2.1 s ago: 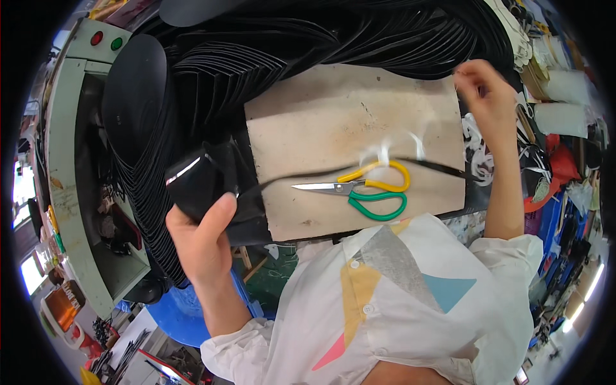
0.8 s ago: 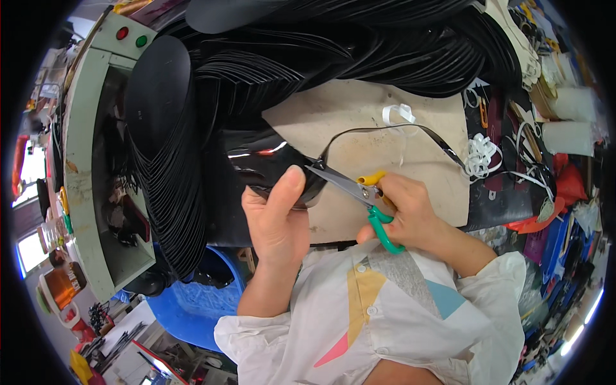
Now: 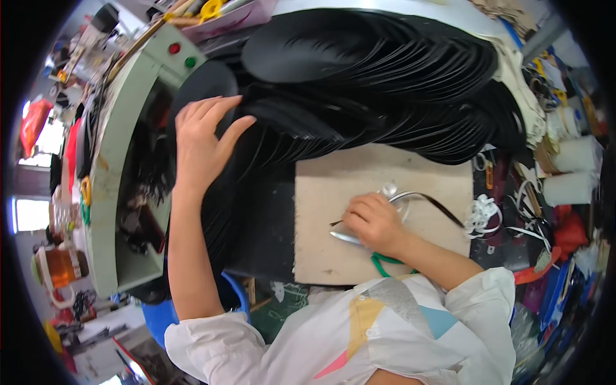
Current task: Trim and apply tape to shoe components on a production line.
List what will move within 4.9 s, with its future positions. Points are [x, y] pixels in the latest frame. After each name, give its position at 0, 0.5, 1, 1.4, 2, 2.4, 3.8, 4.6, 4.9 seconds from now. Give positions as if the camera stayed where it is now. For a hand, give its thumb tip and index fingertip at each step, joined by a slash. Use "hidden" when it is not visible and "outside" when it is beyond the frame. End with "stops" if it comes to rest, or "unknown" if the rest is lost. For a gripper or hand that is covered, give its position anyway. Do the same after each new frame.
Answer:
long glossy black tape strip: [424, 196] [414, 57] [387, 64] [410, 168] [400, 230] [385, 242] [394, 182] [392, 179] [398, 187]
glossy black shoe upper: [206, 101] [202, 117] stops
glossy black shoe upper: [308, 48] [311, 49] [335, 47] [340, 186] [356, 208] [337, 207] [282, 203] [289, 213] [289, 223]
left hand: [252, 114]/[241, 100] [377, 42]/[376, 54] [346, 65]/[349, 64] [351, 210]/[358, 195] [378, 243]/[389, 226] [349, 228]/[336, 254] [306, 218]/[298, 203] [300, 228]/[304, 210] [307, 241]/[294, 221]
right hand: [353, 221]/[351, 212] [409, 59]/[419, 52] [373, 63]/[383, 49] [410, 181]/[408, 168] [393, 233]/[396, 231] [401, 250]/[411, 238] [402, 266]/[401, 254] [362, 286]/[389, 252] [369, 274]/[392, 255]

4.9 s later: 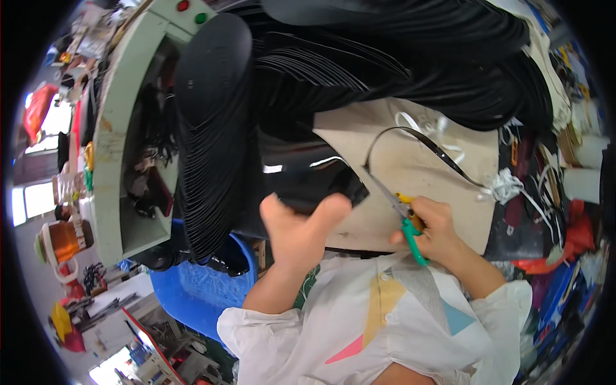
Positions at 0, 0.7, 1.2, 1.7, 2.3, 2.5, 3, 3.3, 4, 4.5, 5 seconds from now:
yellow and green handled scissors: [404, 214] [409, 211] [409, 211] [409, 211] [409, 211] [409, 211] [409, 211] [409, 211] [409, 211] [420, 204] [408, 207]
long glossy black tape strip: [419, 137] [419, 137] [398, 113] [445, 169] [416, 188] [415, 188] [420, 195] [424, 185] [423, 158] [438, 155] [441, 151]
glossy black shoe upper: [306, 171] [210, 64] stops
glossy black shoe upper: hidden outside outside [360, 150] [359, 162] [353, 163] [355, 165] [358, 168] [295, 161] [310, 158] [320, 156]
tangled white tape backing paper: [504, 187] [504, 187] [504, 187] [504, 187] [504, 187] [504, 187] [504, 187] [504, 187] [492, 106] [508, 192] [508, 192]
left hand: [328, 190]/[313, 167] [331, 16]/[321, 8] outside [370, 179]/[376, 174] [382, 203]/[390, 190] [376, 196]/[368, 208] [355, 198]/[348, 219] [339, 203]/[350, 201] [328, 179]/[319, 162] [325, 171]/[321, 146] [342, 174]/[339, 155]
right hand: [389, 239]/[415, 219] [370, 157]/[367, 144] [395, 116]/[399, 113] [431, 176]/[426, 164] [399, 192]/[402, 191] [397, 195]/[400, 190] [425, 204]/[431, 195] [406, 201]/[403, 196] [510, 110]/[513, 99] [409, 235]/[424, 204] [388, 251]/[412, 206]

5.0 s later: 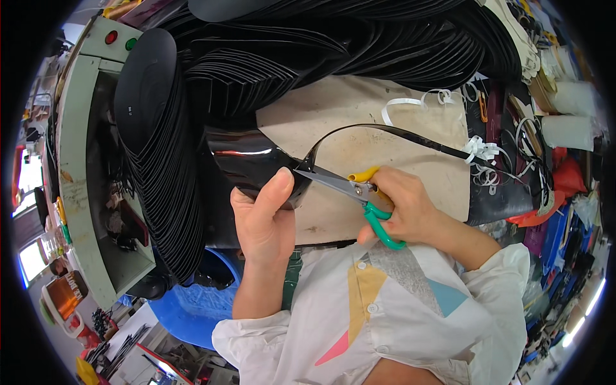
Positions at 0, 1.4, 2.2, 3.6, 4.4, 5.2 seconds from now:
long glossy black tape strip: [385, 128] [427, 130] [379, 167] [347, 165] [412, 125] [349, 123]
glossy black shoe upper: [252, 164] [141, 83] stops
glossy black shoe upper: hidden outside [305, 151] [269, 173] [221, 181] [238, 171]
tangled white tape backing paper: [480, 150] [480, 150] [480, 150] [480, 150] [563, 122] [518, 109]
left hand: [279, 177]/[272, 157] outside [329, 184]/[337, 180] [264, 206]/[272, 189] [233, 199]/[217, 174] [269, 193]/[251, 159]
right hand: [356, 243]/[374, 190] [351, 147]/[352, 131] [366, 177]/[369, 171] [322, 198]/[320, 188] [566, 101]/[569, 96] [365, 251]/[379, 201]

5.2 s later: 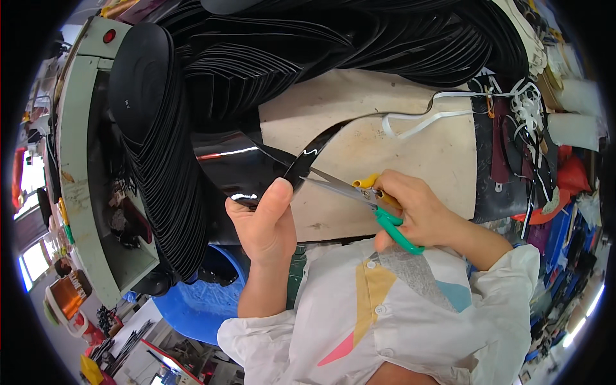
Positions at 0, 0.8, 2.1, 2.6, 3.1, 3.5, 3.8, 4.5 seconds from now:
yellow and green handled scissors: [373, 200] [373, 184] [374, 202] stops
long glossy black tape strip: [356, 118] [353, 85] [457, 59] [400, 133] [359, 169] [367, 173] [359, 184] [364, 163]
glossy black shoe upper: [241, 168] [208, 195] [142, 80] stops
glossy black shoe upper: hidden hidden outside [309, 120] [295, 157] [293, 163] [289, 158] [287, 164]
left hand: [272, 190]/[253, 156] [191, 250]/[194, 185] outside [311, 148]/[322, 152] [334, 196]/[345, 178] [324, 184]/[325, 206] [306, 185]/[310, 207] [277, 200]/[293, 179]
right hand: [371, 250]/[385, 198] [372, 214]/[392, 189] [433, 63]/[433, 36] [410, 141]/[415, 132] [345, 179]/[360, 178] [354, 197]/[362, 171] [376, 199]/[388, 180] [338, 194]/[337, 183]

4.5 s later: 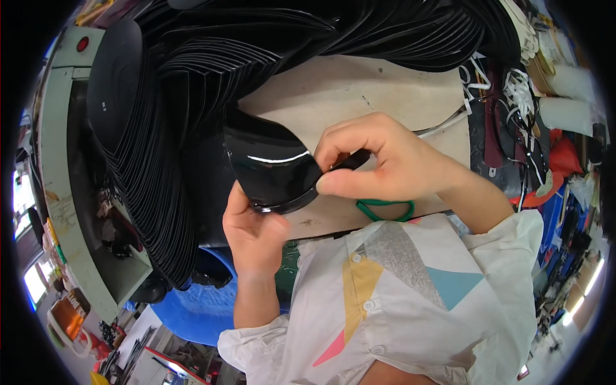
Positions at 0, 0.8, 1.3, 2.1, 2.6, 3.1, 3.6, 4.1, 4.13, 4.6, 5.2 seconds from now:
yellow and green handled scissors: [371, 200] [364, 194] [377, 198] [372, 196] [373, 176] [371, 192] stops
long glossy black tape strip: [356, 160] [379, 123] [378, 133] [374, 125] [332, 111] [346, 103] [573, 75] hidden hidden hidden [346, 199]
glossy black shoe upper: [269, 166] [233, 169] [237, 176] [240, 175] [192, 224] [121, 70] [115, 78] stops
glossy black shoe upper: hidden hidden hidden hidden hidden outside outside outside outside outside [294, 143]
left hand: [262, 203]/[278, 178] [255, 198]/[244, 161] [272, 197]/[258, 186] [267, 205]/[257, 172] [193, 277]/[169, 216] [136, 100]/[126, 112] outside outside outside unknown
right hand: [328, 192]/[325, 179] [400, 203]/[393, 193] [376, 250]/[384, 195] [368, 247]/[394, 198] [379, 197]/[394, 177] [330, 162]/[316, 156] [352, 155]/[358, 142] [419, 100]/[429, 80] [422, 100]/[433, 83] [451, 90]/[454, 83] [356, 171]/[368, 164]

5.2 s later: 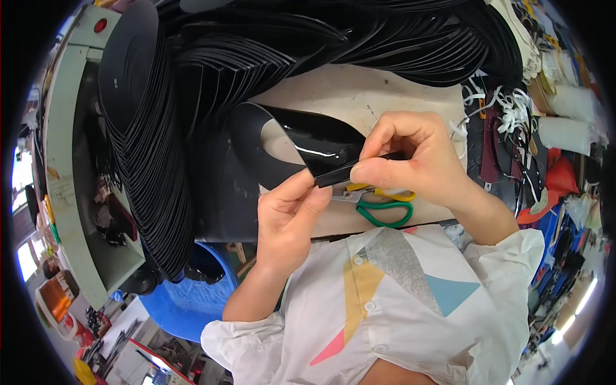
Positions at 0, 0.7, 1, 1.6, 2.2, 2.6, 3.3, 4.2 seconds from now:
yellow and green handled scissors: [371, 199] [371, 199] [371, 199] [371, 199] [371, 199] [362, 198] [360, 202] [355, 201]
long glossy black tape strip: [366, 166] [371, 156] [368, 183] [376, 151] [352, 171] [370, 108] [353, 112] [345, 125]
glossy black shoe upper: [300, 144] [290, 146] [286, 146] [282, 163] [238, 187] [237, 159] [242, 174] [123, 69]
left hand: [327, 187]/[338, 164] [319, 167]/[314, 201] [309, 168]/[314, 187] [261, 200]/[287, 192] [275, 223]/[262, 199] [268, 179]/[259, 156] [261, 205]/[252, 162] [139, 107]/[130, 114]
right hand: [358, 173]/[369, 168] [360, 172]/[369, 162] [391, 207]/[392, 190] [350, 175]/[353, 164] [347, 179]/[340, 160] [393, 208]/[393, 195] [356, 253]/[370, 200] [344, 177]/[326, 159]

